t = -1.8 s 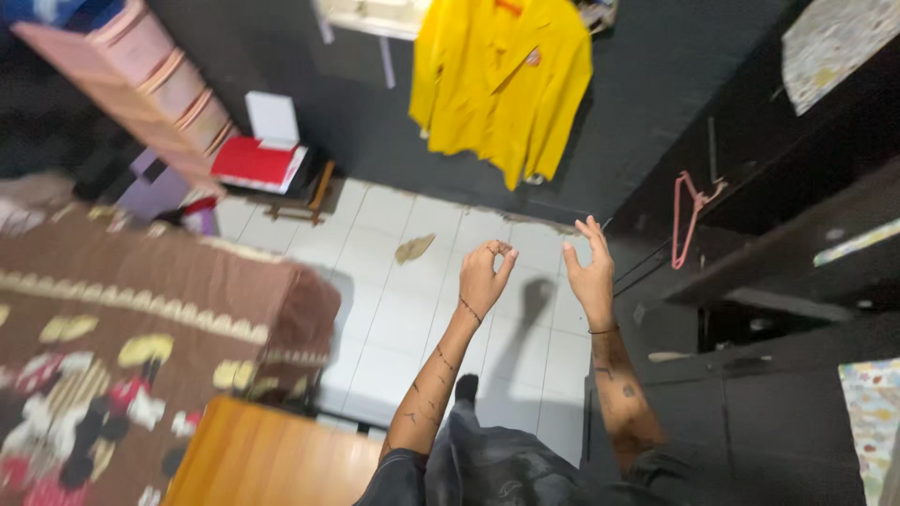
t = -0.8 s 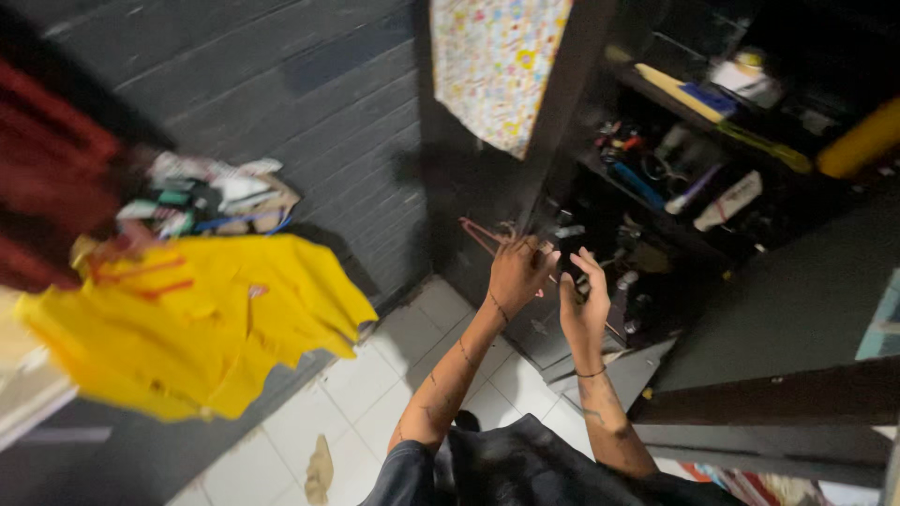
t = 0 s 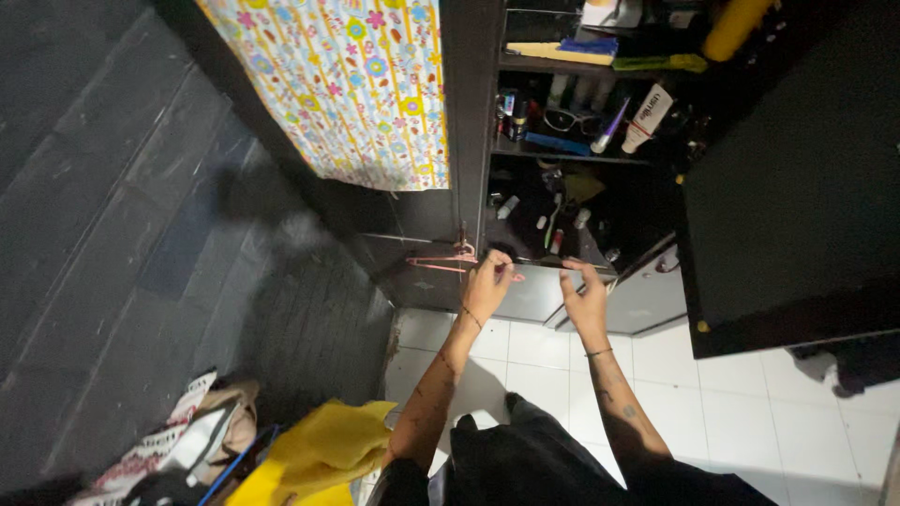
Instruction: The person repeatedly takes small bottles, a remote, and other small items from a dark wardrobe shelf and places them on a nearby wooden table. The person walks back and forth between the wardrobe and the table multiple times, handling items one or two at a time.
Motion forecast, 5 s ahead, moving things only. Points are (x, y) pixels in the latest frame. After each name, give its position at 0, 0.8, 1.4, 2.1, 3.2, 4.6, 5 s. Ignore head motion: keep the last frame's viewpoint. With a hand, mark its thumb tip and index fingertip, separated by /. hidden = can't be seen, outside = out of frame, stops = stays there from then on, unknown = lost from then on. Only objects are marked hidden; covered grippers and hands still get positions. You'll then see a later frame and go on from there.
dark glass perfume bottle: hidden hidden (508, 213) (501, 264) (500, 262) (510, 267) (524, 289)
small white-capped bottle: (508, 207) (508, 207) (508, 207) (508, 207) (510, 228) (531, 280) (546, 303)
left hand: (511, 264)/(508, 262) (517, 263)/(515, 260) (523, 268)/(521, 263) (514, 269)/(511, 266) (507, 273)/(502, 271) (525, 289)/(528, 274) (525, 305)/(529, 298)
right hand: (563, 270)/(566, 261) (500, 214)/(498, 199) (503, 199)/(504, 185) (531, 277)/(519, 268) (505, 224)/(513, 213) (535, 287)/(535, 277) (554, 314)/(552, 295)

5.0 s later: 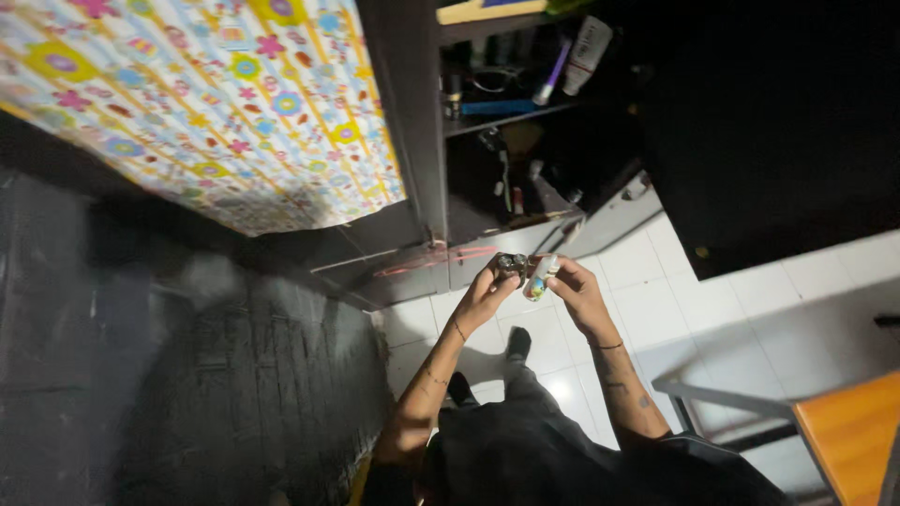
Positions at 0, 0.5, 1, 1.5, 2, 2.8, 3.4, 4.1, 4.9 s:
dark glass perfume bottle: (509, 266) (646, 317) (863, 375) outside outside outside outside outside outside
small white-capped bottle: (541, 277) (670, 334) (852, 422) outside outside outside outside outside outside
left hand: (516, 281)/(516, 272) (622, 330)/(619, 321) (779, 377)/(788, 361) (862, 386)/(869, 362) outside outside outside outside outside
right hand: (548, 281)/(539, 262) (660, 334)/(654, 315) (822, 424)/(821, 407) (856, 407)/(889, 403) outside outside outside outside outside

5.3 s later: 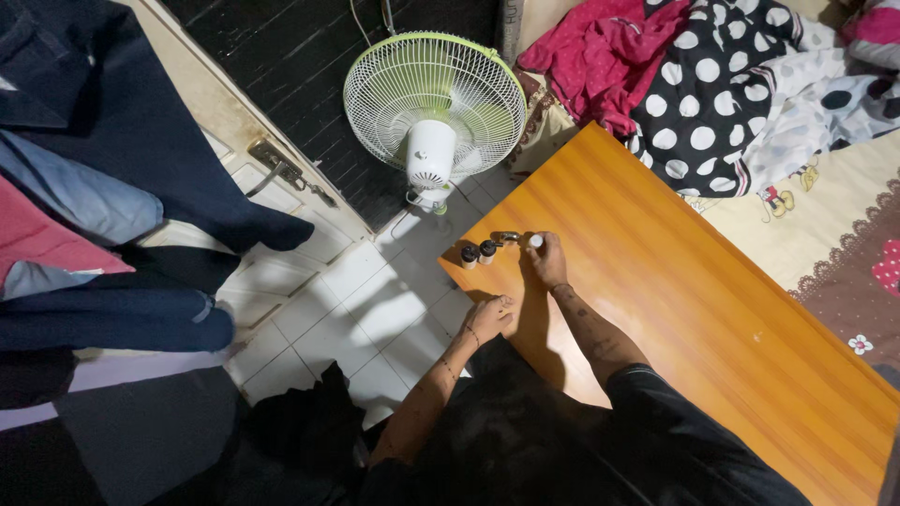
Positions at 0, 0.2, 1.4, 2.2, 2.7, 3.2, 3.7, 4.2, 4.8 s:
small white-capped bottle: (536, 243) (535, 242) (519, 235) hidden hidden hidden hidden hidden hidden
left hand: (516, 312)/(516, 300) (515, 313)/(515, 300) (630, 417)/(618, 407) outside outside outside outside outside outside
right hand: (522, 242)/(533, 226) (518, 250)/(540, 218) (694, 451)/(718, 444) outside outside outside outside outside outside

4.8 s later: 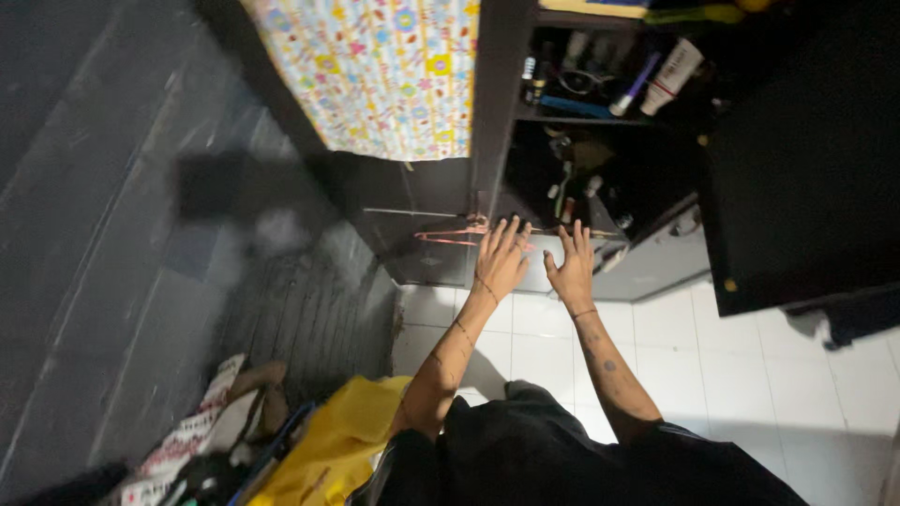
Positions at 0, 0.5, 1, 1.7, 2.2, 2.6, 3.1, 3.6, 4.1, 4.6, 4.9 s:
small black bottle with grey cap: hidden hidden hidden (567, 230) (540, 228) (530, 225) (534, 220) (534, 215) (538, 212) (557, 249) (589, 291)
small black bottle with gold label: hidden hidden hidden hidden hidden hidden (605, 213) (592, 224) (581, 216) (587, 259) (614, 308)
left hand: (529, 258)/(529, 221) (540, 257)/(537, 241) (546, 234)/(542, 228) (564, 240)/(553, 209) (530, 225)/(551, 231) (520, 221)/(540, 235) (528, 218)/(546, 224) (546, 220)/(548, 216) (532, 208)/(547, 221) (554, 246)/(567, 242) (587, 315)/(602, 292)
right hand: (545, 250)/(560, 221) (559, 249)/(570, 237) (593, 217)/(617, 202) (578, 227)/(589, 205) (593, 208)/(594, 198) (591, 204)/(610, 176) (599, 217)/(599, 203) (597, 227)/(590, 216) (602, 205)/(573, 198) (604, 254)/(595, 230) (628, 309)/(631, 284)

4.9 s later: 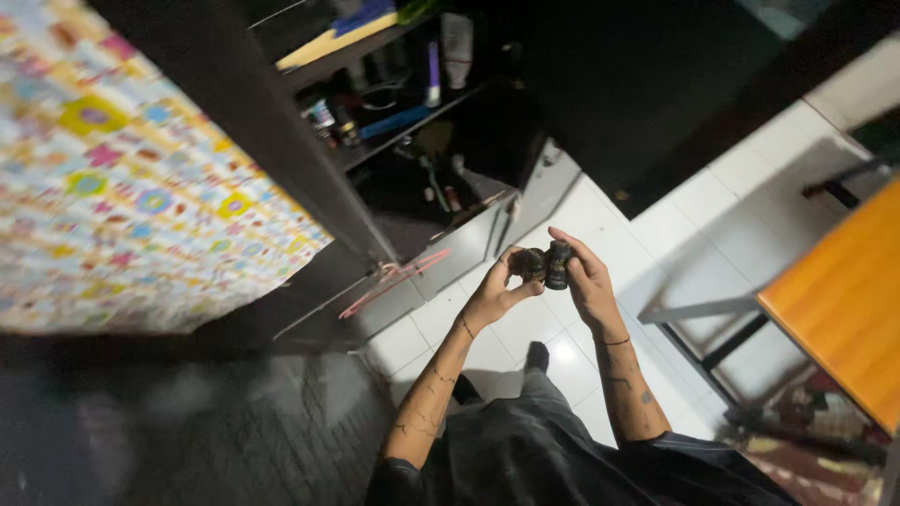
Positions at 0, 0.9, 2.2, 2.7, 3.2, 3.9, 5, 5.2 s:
small black bottle with grey cap: (529, 264) (806, 280) outside outside outside outside outside outside
small black bottle with gold label: (558, 264) (857, 301) outside outside outside outside outside outside
left hand: (543, 287)/(539, 256) (743, 307)/(760, 258) outside outside outside outside outside outside
right hand: (570, 259)/(555, 233) (777, 320)/(819, 311) outside outside outside outside outside outside

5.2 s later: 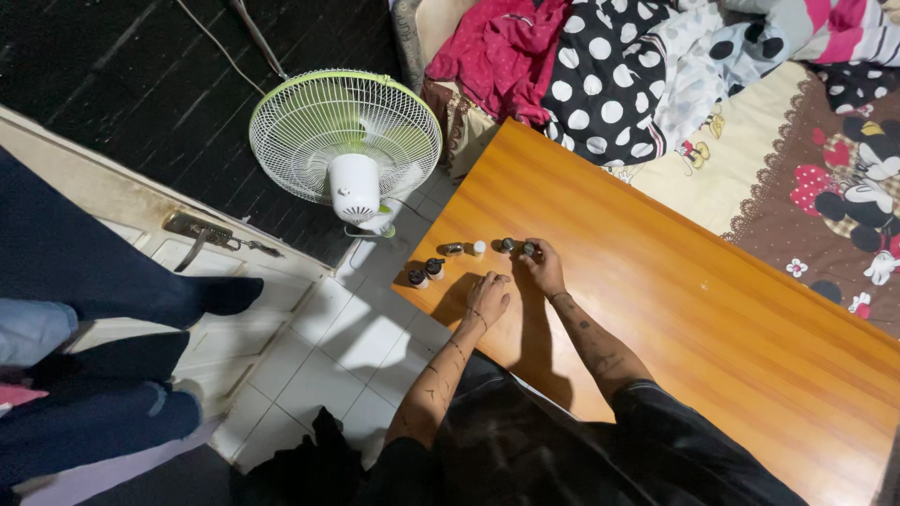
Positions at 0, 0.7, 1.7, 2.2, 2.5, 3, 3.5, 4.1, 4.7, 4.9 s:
left hand: (511, 292)/(511, 275) (506, 305)/(498, 306) (625, 375)/(626, 352) outside outside outside outside outside outside outside
right hand: (516, 249)/(523, 232) (542, 278)/(554, 262) (660, 385)/(692, 370) outside outside outside outside outside outside outside

